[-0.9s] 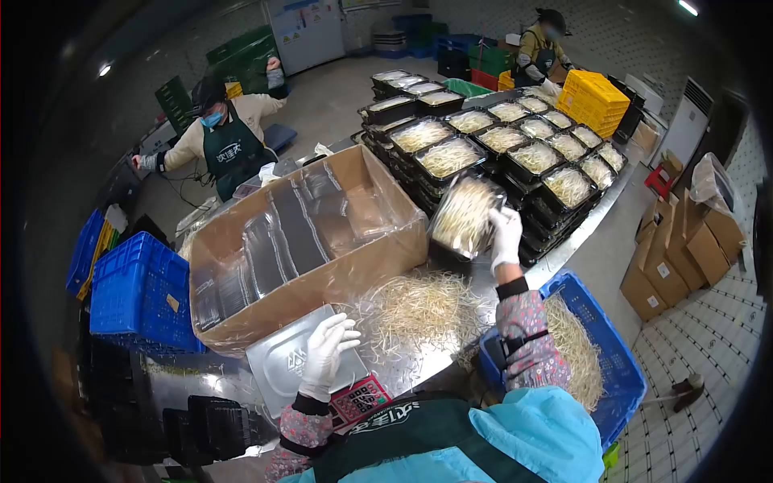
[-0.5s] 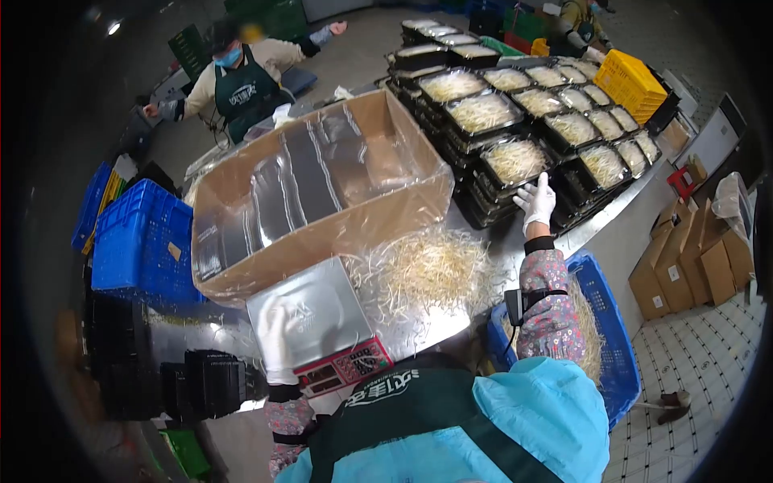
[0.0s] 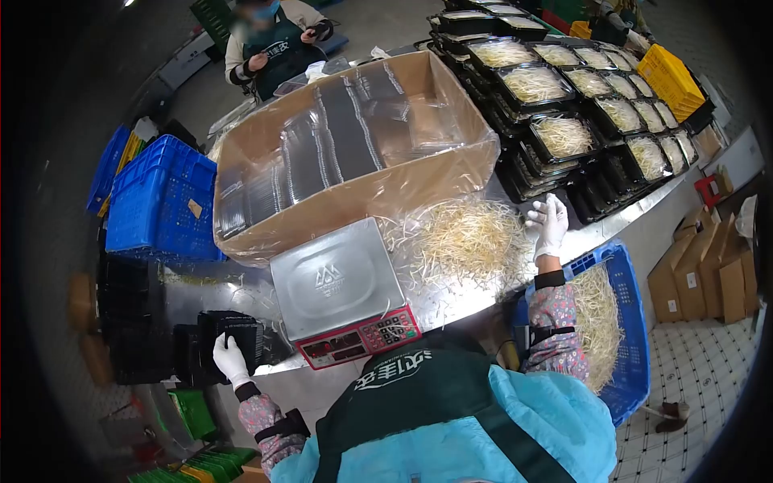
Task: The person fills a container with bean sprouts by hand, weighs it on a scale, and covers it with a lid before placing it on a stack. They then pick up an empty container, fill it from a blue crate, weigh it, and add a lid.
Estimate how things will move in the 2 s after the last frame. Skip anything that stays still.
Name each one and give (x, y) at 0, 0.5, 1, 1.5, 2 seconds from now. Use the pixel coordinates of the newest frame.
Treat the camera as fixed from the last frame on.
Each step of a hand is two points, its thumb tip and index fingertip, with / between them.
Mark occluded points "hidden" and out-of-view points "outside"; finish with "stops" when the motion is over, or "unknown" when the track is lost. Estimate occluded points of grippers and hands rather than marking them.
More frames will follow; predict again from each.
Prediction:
empty black plastic container: (230, 339) (279, 224) (482, 221) stops
left hand: (229, 337)/(226, 335) (301, 258)/(298, 251) (478, 250)/(494, 230) (561, 371)/(577, 358) (561, 358)/(566, 351)
right hand: (552, 198)/(549, 197) (466, 268)/(472, 251) (554, 421)/(573, 418) (568, 410)/(597, 391) (620, 383)/(627, 382)

